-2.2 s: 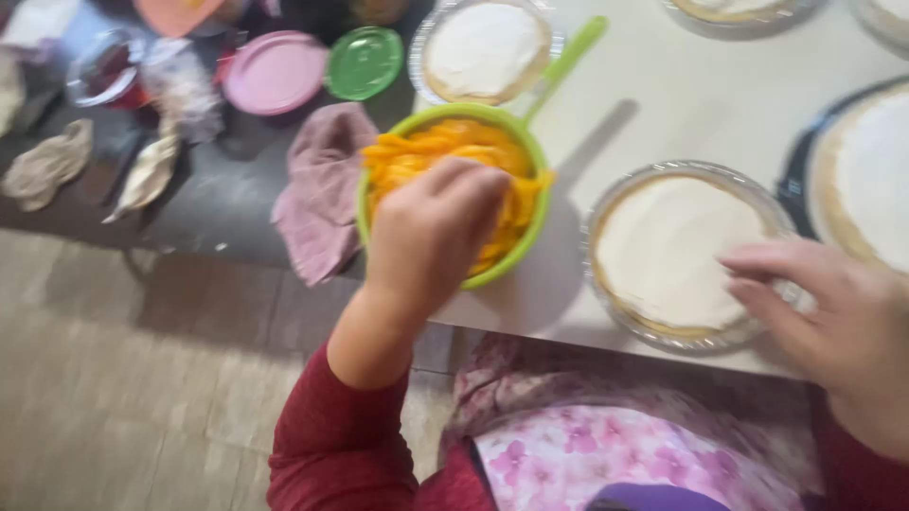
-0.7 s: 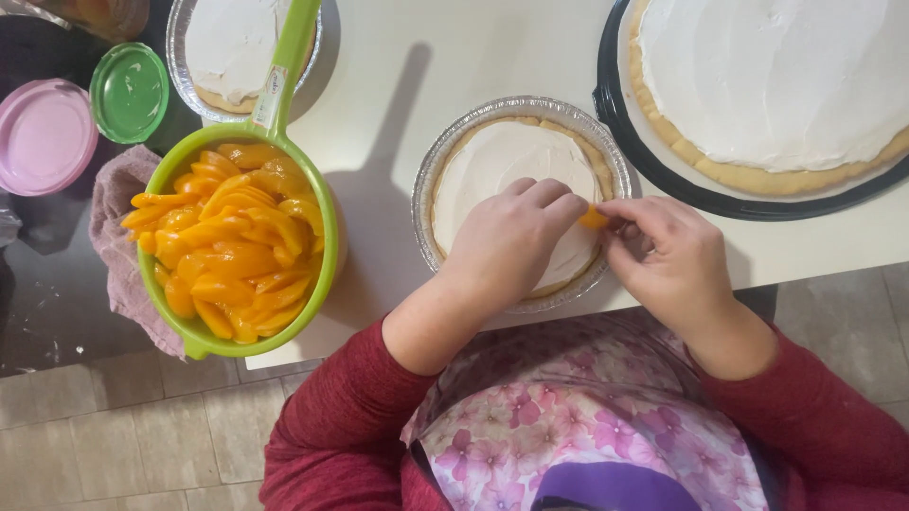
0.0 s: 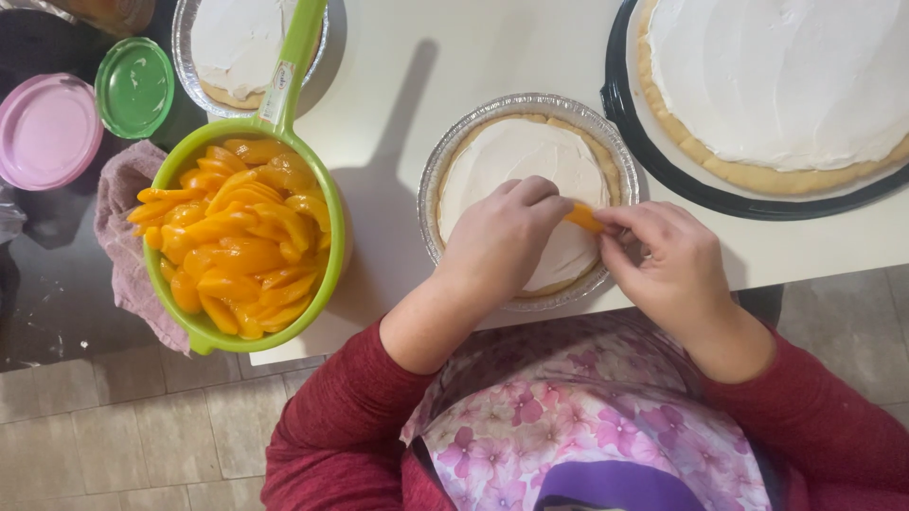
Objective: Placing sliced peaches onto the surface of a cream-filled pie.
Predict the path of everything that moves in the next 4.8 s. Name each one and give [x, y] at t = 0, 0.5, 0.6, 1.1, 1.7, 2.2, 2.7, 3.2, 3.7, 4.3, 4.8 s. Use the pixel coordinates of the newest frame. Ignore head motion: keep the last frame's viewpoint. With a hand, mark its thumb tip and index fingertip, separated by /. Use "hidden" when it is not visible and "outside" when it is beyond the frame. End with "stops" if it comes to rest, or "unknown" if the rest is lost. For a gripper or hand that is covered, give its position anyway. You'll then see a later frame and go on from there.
small cream pie in foil tin: [528, 200] [528, 200] [528, 200] [527, 206] [485, 221] stops
peach slice: [582, 216] [576, 217] [574, 217] [500, 246] stops
left hand: [547, 213]/[561, 210] [546, 211]/[560, 209] [541, 214]/[557, 209] [164, 318]/[136, 290] [192, 241]/[198, 239] [200, 246]/[203, 243] [83, 222]/[76, 204] [148, 259]/[139, 248] [165, 315]/[157, 302] [102, 253]/[80, 219] [105, 266]/[47, 236]
right hand: [602, 230]/[600, 219] [599, 234]/[599, 225] [597, 236]/[598, 224] [625, 234]/[629, 178] [573, 239]/[582, 185] [577, 241]/[580, 188] [574, 238]/[578, 192] [575, 242]/[577, 197] [576, 236]/[579, 194] [326, 247]/[300, 208] [213, 259]/[154, 198]

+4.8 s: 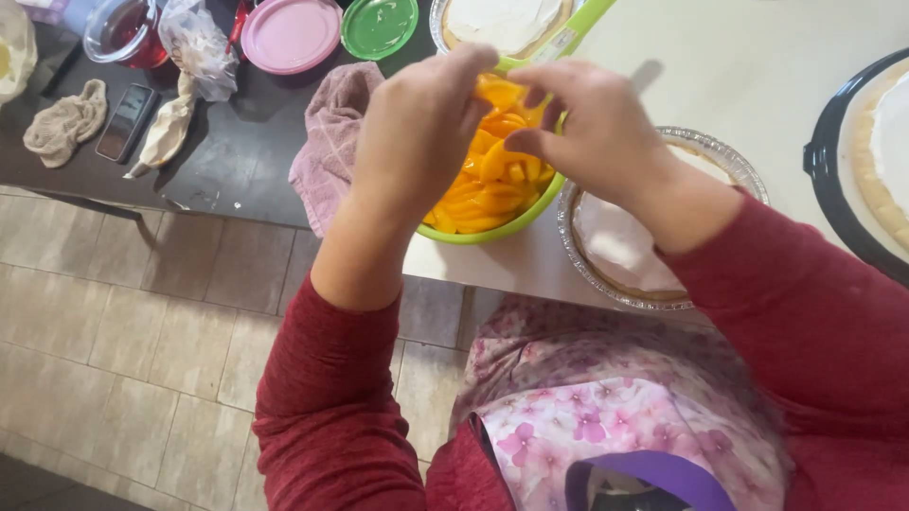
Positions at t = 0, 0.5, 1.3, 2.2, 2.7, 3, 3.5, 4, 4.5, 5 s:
peach slice: [483, 94] [747, 176] [740, 232] [714, 257] stops
peach slice: hidden hidden hidden hidden hidden hidden hidden [456, 133] [489, 147] [745, 261]
left hand: [478, 102]/[486, 56] [739, 203]/[750, 149] [708, 220]/[722, 215] [659, 239]/[677, 218] [422, 169]/[429, 148] [422, 173]/[427, 144] [414, 174]/[422, 142] [454, 131]/[460, 119] [521, 120]/[534, 106] [766, 248]/[778, 244]
right hand: [511, 143]/[512, 75] [773, 164]/[769, 150] [761, 254]/[767, 241] [778, 254]/[784, 238] [768, 283]/[798, 240] [773, 275]/[802, 233] [773, 273]/[797, 234] [770, 271]/[793, 236] [803, 254]/[824, 224] [766, 275]/[777, 259]

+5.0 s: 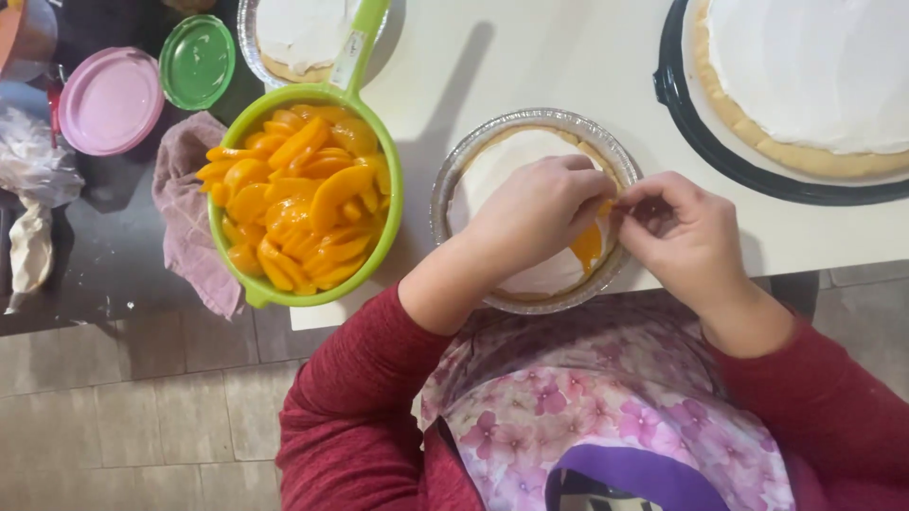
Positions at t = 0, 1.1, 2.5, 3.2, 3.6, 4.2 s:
small cream pie in foil tin: [537, 210] [537, 210] [558, 209] [553, 209] [540, 211] [540, 211]
peach slice: [605, 209] [592, 217] [574, 230] stops
peach slice: hidden hidden hidden [328, 195] [354, 184] [611, 208]
left hand: [596, 208]/[607, 199] [577, 204]/[589, 200] [290, 271]/[286, 253] [318, 204]/[300, 194] [362, 177]/[360, 160] [581, 196]/[590, 190]
right hand: [620, 222]/[622, 205] [605, 222]/[613, 220] [653, 224]/[665, 180] [645, 218]/[660, 180] [641, 191]/[638, 163] [624, 237]/[625, 212]

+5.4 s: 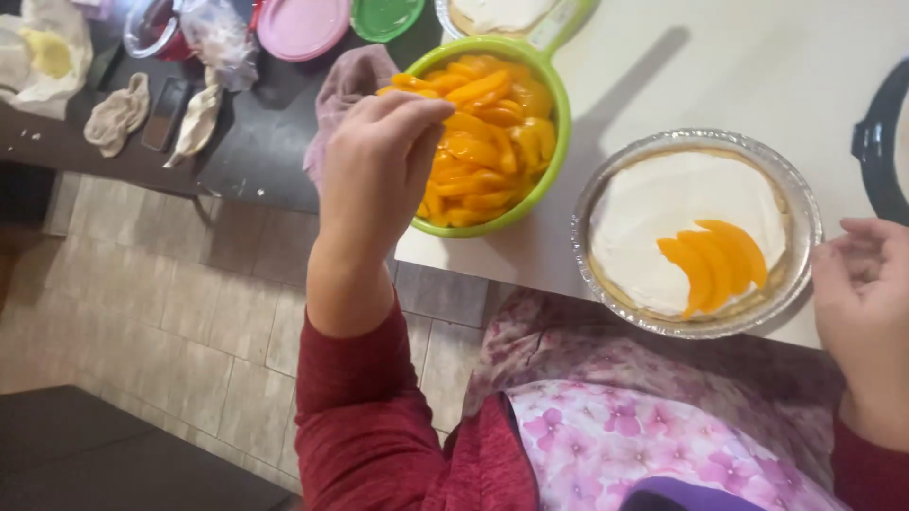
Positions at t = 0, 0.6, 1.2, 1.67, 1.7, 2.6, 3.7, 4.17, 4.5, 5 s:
small cream pie in foil tin: [696, 234] [696, 234] [696, 234] [696, 234] [696, 234] [696, 234] [696, 234] [696, 234] [696, 234] [714, 232]
peach slice: hidden hidden hidden hidden hidden [422, 129] [761, 247] [756, 251] [744, 266] [744, 266]
peach slice: hidden hidden [479, 82] [474, 72] [473, 75] [502, 82] stops
left hand: [440, 124]/[445, 109] [500, 108]/[491, 111] [456, 106]/[450, 96] [456, 93]/[452, 75] [457, 83]/[451, 66] [425, 134]/[418, 121] [748, 228]/[762, 223] [728, 228]/[735, 226] [667, 235]/[688, 215] [397, 135]/[401, 98]
right hand: [828, 254]/[852, 223] [799, 258]/[828, 226] [795, 258]/[822, 228] [794, 259]/[821, 226] [795, 258]/[822, 225] [794, 255]/[819, 224] [766, 271]/[787, 268] [775, 271]/[781, 271] [808, 259]/[821, 234] [818, 288]/[849, 239]

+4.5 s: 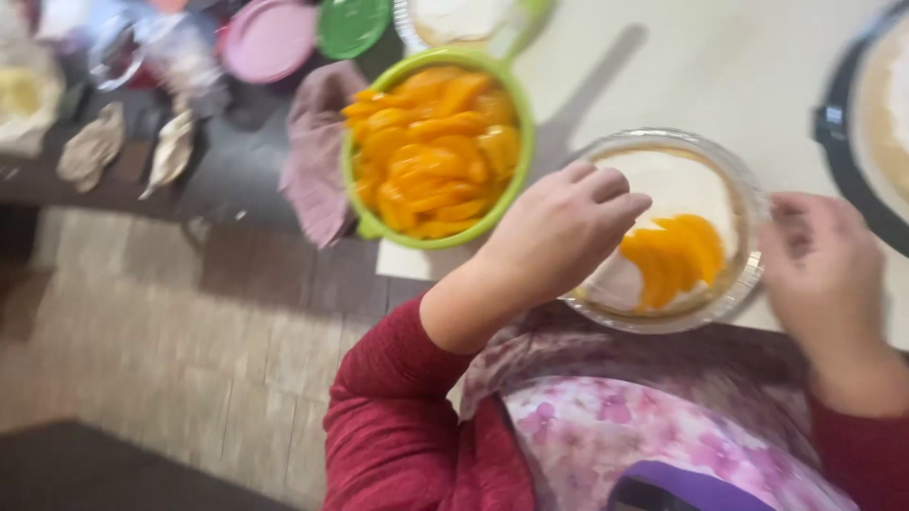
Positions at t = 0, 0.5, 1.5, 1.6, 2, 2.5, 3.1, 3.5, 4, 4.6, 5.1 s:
small cream pie in foil tin: [662, 230] [685, 210] [665, 212] [665, 212] [665, 212] [665, 212] [665, 212] [665, 212] [669, 209] [661, 211] [660, 211]
peach slice: hidden [364, 127] [360, 91] [416, 123] [765, 203] [736, 220] [723, 228] [712, 232] stops
peach slice: hidden hidden hidden hidden hidden hidden hidden hidden hidden [389, 162] [369, 95]
left hand: [623, 222]/[641, 200] [354, 143]/[354, 106] [349, 106]/[348, 82] [437, 115]/[438, 85] [748, 201]/[773, 181] [723, 199]/[737, 191] [696, 204]/[708, 197] [649, 220]/[670, 207] [378, 166]/[383, 153] [387, 183]/[382, 163] [347, 110]/[347, 90]
right hand: [772, 231]/[783, 204] [789, 257]/[815, 207] [781, 222]/[798, 189] [764, 221]/[772, 186] [773, 235]/[783, 196] [750, 242]/[780, 225] [750, 251]/[752, 244] [752, 263]/[766, 249] [786, 235]/[799, 206] [779, 229]/[793, 200] [783, 221]/[797, 197]

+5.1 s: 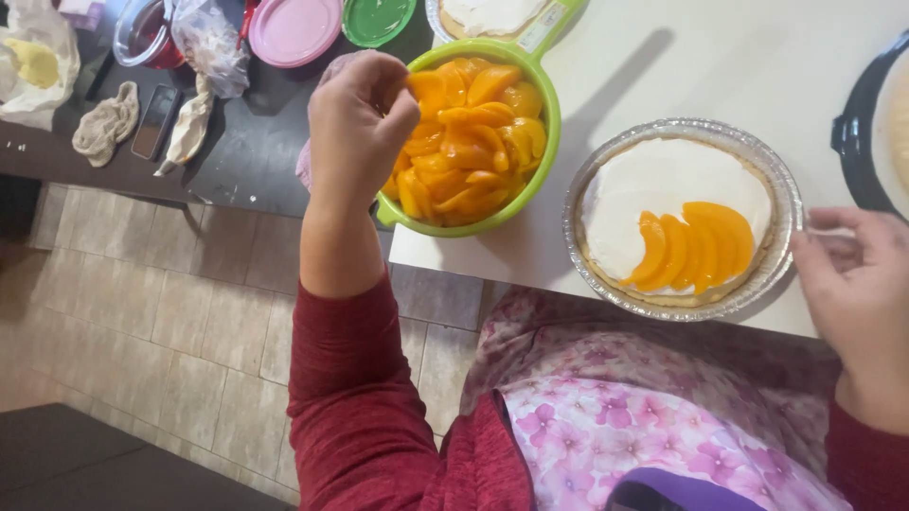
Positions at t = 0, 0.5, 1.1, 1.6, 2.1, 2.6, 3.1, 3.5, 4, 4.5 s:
small cream pie in foil tin: [683, 220] [683, 220] [683, 220] [683, 220] [683, 220] [720, 233] [680, 219] stops
peach slice: [422, 89] [799, 215] [764, 219] [759, 223] [733, 239] stops
left hand: [402, 100]/[405, 81] [774, 198]/[792, 183] [739, 197]/[752, 190] [721, 202]/[727, 198] [667, 233]/[692, 211] [388, 190]/[392, 166] [397, 164]/[391, 156] [394, 101]/[393, 86] [473, 144]/[484, 136] [485, 99]/[486, 88]
right hand: [807, 239]/[821, 217] [802, 240]/[810, 212] [779, 237]/[797, 225] [785, 245]/[787, 240] [808, 228]/[817, 215] [819, 288]/[816, 271] [783, 267]/[812, 220] [796, 260]/[828, 215] [795, 265]/[824, 223] [801, 236]/[819, 202]

